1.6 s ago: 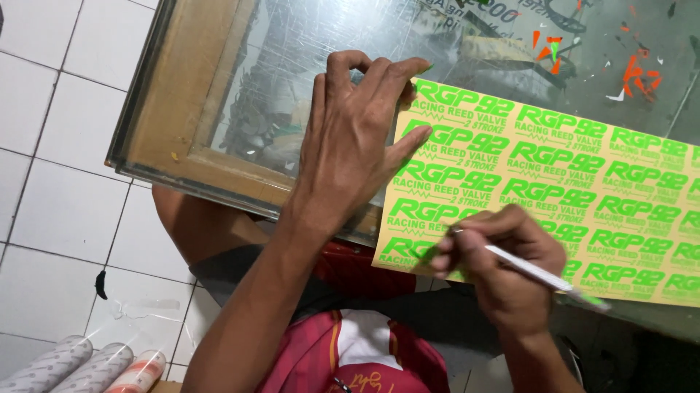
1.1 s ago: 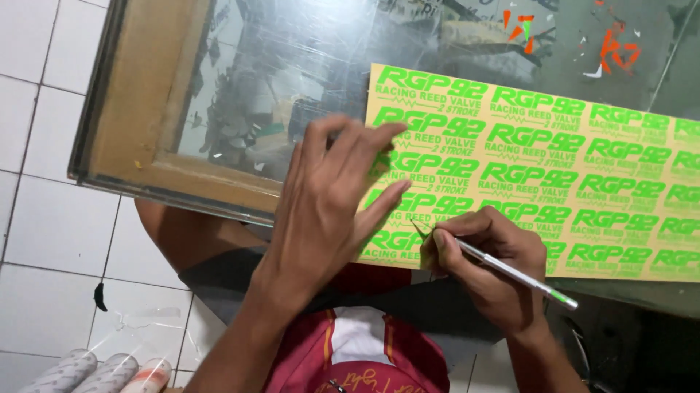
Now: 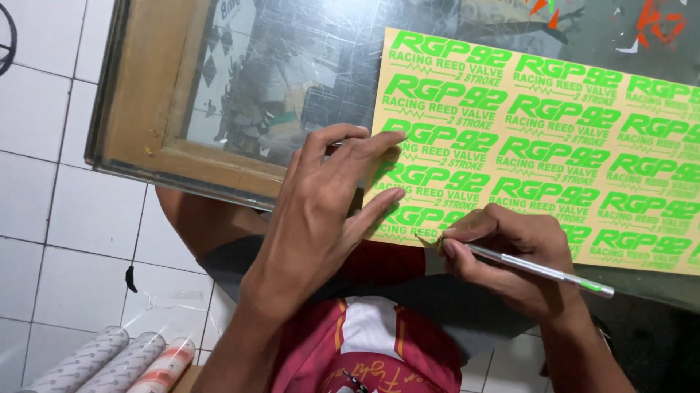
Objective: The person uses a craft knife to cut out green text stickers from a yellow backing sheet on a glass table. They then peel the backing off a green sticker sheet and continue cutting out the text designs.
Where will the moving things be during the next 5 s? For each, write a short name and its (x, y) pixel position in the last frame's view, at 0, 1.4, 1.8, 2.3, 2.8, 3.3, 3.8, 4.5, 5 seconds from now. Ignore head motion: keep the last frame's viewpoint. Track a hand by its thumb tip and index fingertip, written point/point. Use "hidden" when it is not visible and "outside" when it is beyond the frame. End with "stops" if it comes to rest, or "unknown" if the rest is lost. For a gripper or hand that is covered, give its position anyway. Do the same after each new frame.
silver craft knife: (518, 263) (465, 250) (497, 250) (498, 250) (520, 327) (542, 359) (651, 240) outside (540, 334)
small wad of green vinyl scraps: hidden (389, 133) (392, 159) (415, 183) (439, 209) (431, 243) hidden hidden hidden
left hand: (404, 195)/(400, 131) (381, 195)/(386, 130) (382, 183)/(390, 159) (405, 200)/(396, 200) (393, 261)/(436, 219) (374, 305)/(417, 238) (338, 307)/(372, 220) (309, 274)/(343, 209) (354, 315)/(400, 237)
right hand: (447, 249)/(453, 247) (395, 241)/(402, 239) (427, 226)/(429, 215) (436, 224)/(433, 210) (455, 279)/(474, 232) (470, 305)/(450, 255) (589, 151)/(543, 109) outside (441, 286)/(433, 233)

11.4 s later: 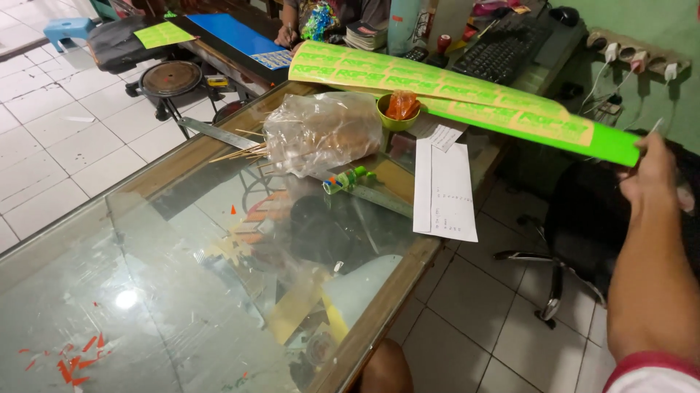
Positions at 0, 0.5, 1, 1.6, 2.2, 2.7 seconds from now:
silver craft knife: (654, 130) (625, 184) (684, 191) (647, 233) (636, 261) (639, 277)
second yellow sheet with green RGP92 lettering: (503, 117) (493, 133) (504, 136) (502, 146) (494, 145) (494, 143)
plain bright green vinyl sheet: (525, 133) (510, 157) (530, 169) (502, 174) (502, 185) (505, 198)
right hand: (637, 141)/(641, 142) (601, 169)/(601, 167) (649, 184)/(641, 178) (616, 224)/(620, 220) (605, 250)/(603, 241) (605, 264)/(600, 249)

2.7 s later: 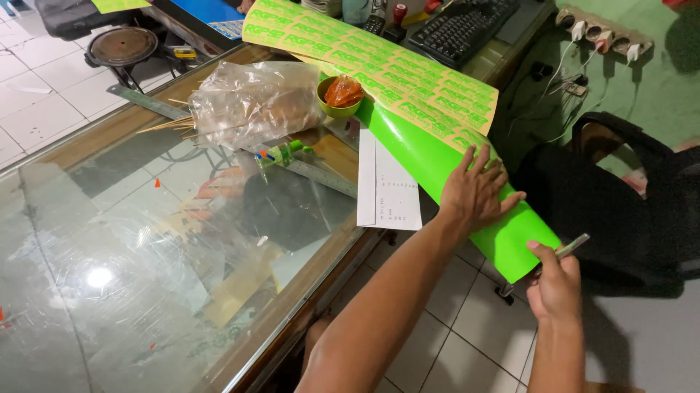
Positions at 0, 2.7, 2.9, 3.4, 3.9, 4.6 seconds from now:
silver craft knife: (558, 255) hidden hidden (129, 371) outside (136, 384)
plain bright green vinyl sheet: (443, 177) outside outside outside outside outside
left hand: (527, 198)/(507, 169) outside outside outside outside outside

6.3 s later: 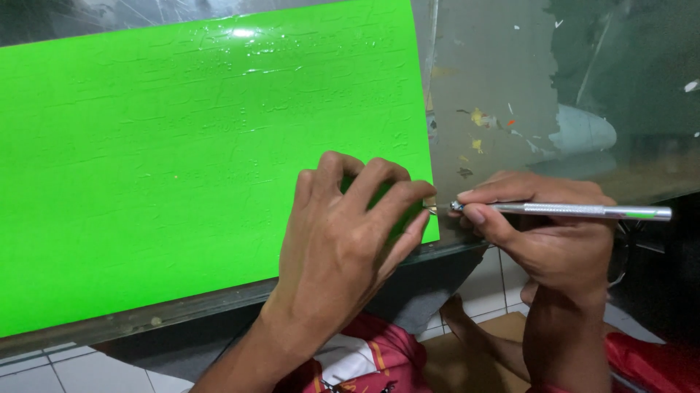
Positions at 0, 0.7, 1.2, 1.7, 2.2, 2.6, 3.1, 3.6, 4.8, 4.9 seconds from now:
silver craft knife: (552, 211) (581, 227) (559, 226) (546, 237) (544, 243) (537, 243) (538, 240) (542, 249) (529, 240) (525, 251)
left hand: (428, 211)/(424, 192) (411, 221)/(402, 218) (403, 231)/(400, 222) (413, 232)/(400, 224) (407, 232)/(394, 224) (405, 233)/(393, 226) (402, 238)/(391, 225) (398, 238)/(387, 229) (386, 233)/(389, 214) (388, 238)/(388, 221)
right hand: (469, 205)/(467, 197) (482, 207)/(481, 199) (466, 211)/(466, 212) (459, 223)/(459, 225) (452, 233)/(454, 235) (448, 229)/(447, 230) (449, 227)/(449, 230) (451, 237)/(450, 234) (449, 224)/(445, 216) (445, 236)/(441, 232)

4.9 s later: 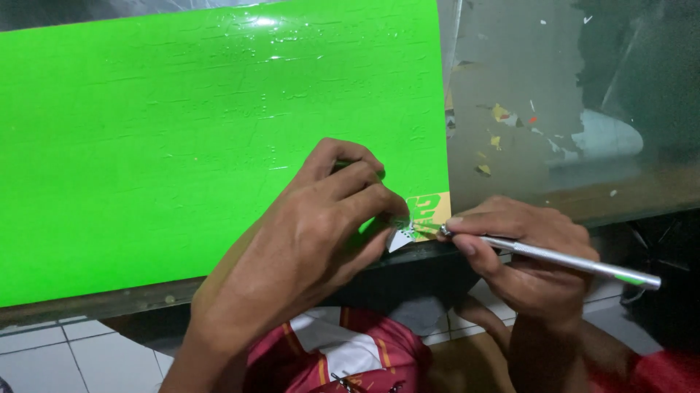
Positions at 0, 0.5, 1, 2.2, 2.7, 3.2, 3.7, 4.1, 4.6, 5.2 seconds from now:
silver craft knife: (541, 253) (536, 263) (536, 263) (527, 228) (528, 224) (523, 228) (522, 233) (523, 241) (499, 257) (490, 260)
left hand: (402, 232)/(403, 216) (395, 247)/(391, 231) (404, 250)/(387, 230) (362, 261)/(359, 245) (365, 256)/(362, 235) (365, 255)/(362, 236) (370, 260)/(372, 237) (377, 270)/(359, 247) (368, 249)/(360, 233) (361, 252)/(359, 236)
right hand: (459, 235)/(455, 230) (456, 231)/(450, 225) (455, 230)/(451, 224) (441, 211)/(437, 207) (441, 213)/(439, 212) (437, 216)/(436, 216) (440, 219)/(436, 217) (434, 230)/(432, 228) (417, 246)/(420, 249) (409, 251)/(410, 251)

